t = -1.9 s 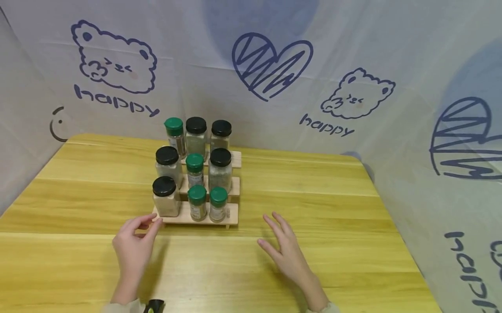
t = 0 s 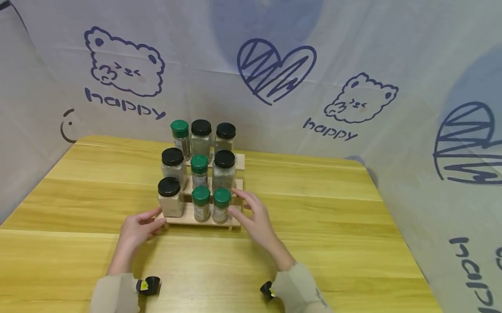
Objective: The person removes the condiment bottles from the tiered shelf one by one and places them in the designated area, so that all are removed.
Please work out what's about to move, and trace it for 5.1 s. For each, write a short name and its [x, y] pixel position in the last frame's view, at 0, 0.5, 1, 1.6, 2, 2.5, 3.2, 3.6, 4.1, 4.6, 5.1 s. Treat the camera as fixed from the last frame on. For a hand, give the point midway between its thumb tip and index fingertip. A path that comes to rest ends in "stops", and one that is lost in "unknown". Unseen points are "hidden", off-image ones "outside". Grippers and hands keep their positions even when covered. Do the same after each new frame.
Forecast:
small spice bottle with green cap: [221, 205] [220, 205] [221, 205] [225, 206] [238, 202] [258, 196] [259, 184] [257, 176] [254, 174] stops
right hand: [230, 197] [224, 195] [221, 198] [227, 196] [239, 192] [260, 187] [262, 176] [259, 169] stops

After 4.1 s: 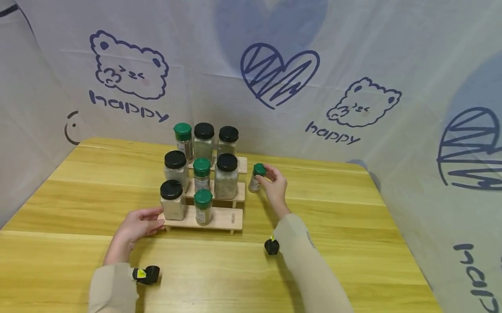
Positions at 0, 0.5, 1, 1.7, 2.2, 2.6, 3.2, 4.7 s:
right hand: [258, 169] [258, 170] [260, 171] [264, 176] [263, 183] [260, 190] [245, 198] [204, 201]

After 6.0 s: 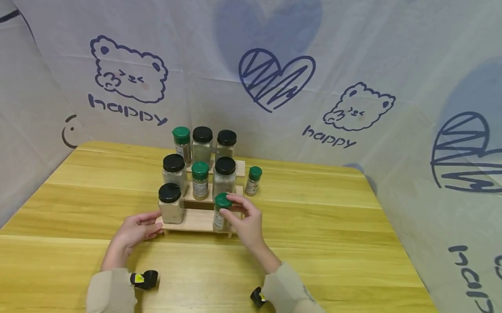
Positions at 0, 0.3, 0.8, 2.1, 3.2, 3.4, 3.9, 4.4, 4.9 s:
small spice bottle with green cap: [221, 211] [231, 212] [246, 206] [266, 187] [266, 182] stops
right hand: [224, 202] [233, 201] [249, 194] [269, 178] [267, 174] [267, 174] [268, 174] [272, 178] [271, 185]

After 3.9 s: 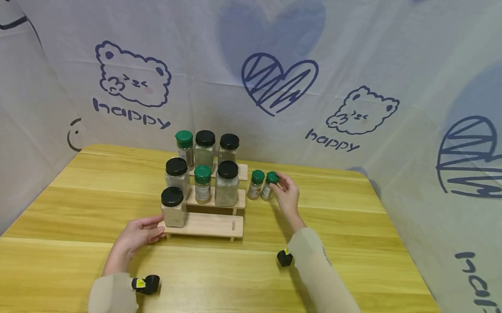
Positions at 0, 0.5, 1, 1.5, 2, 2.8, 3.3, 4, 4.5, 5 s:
right hand: [270, 178] [274, 181] [273, 189] [265, 197] [254, 204] [224, 207] [204, 205] [184, 200] [178, 200] [178, 204]

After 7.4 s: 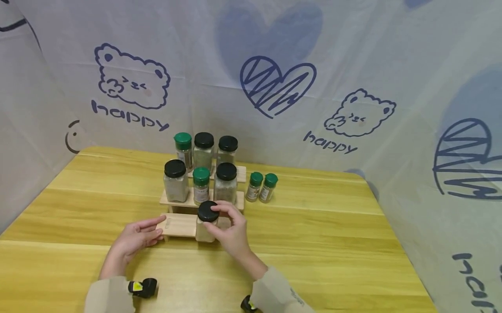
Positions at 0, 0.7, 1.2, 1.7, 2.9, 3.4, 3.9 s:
black-lidded square jar of beige powder: [207, 222] [231, 219] [249, 217] [273, 211] [285, 193] [283, 189] [283, 189]
right hand: [208, 213] [233, 213] [252, 209] [276, 204] [286, 185] [284, 181] [284, 182]

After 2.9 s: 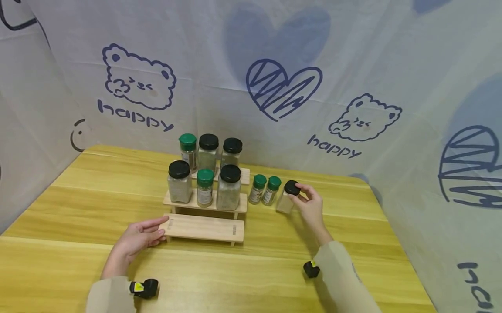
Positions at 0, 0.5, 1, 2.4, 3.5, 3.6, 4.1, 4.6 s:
right hand: [289, 189] [287, 184] [287, 185] [295, 190] [258, 191] [254, 190] [237, 185] [233, 183]

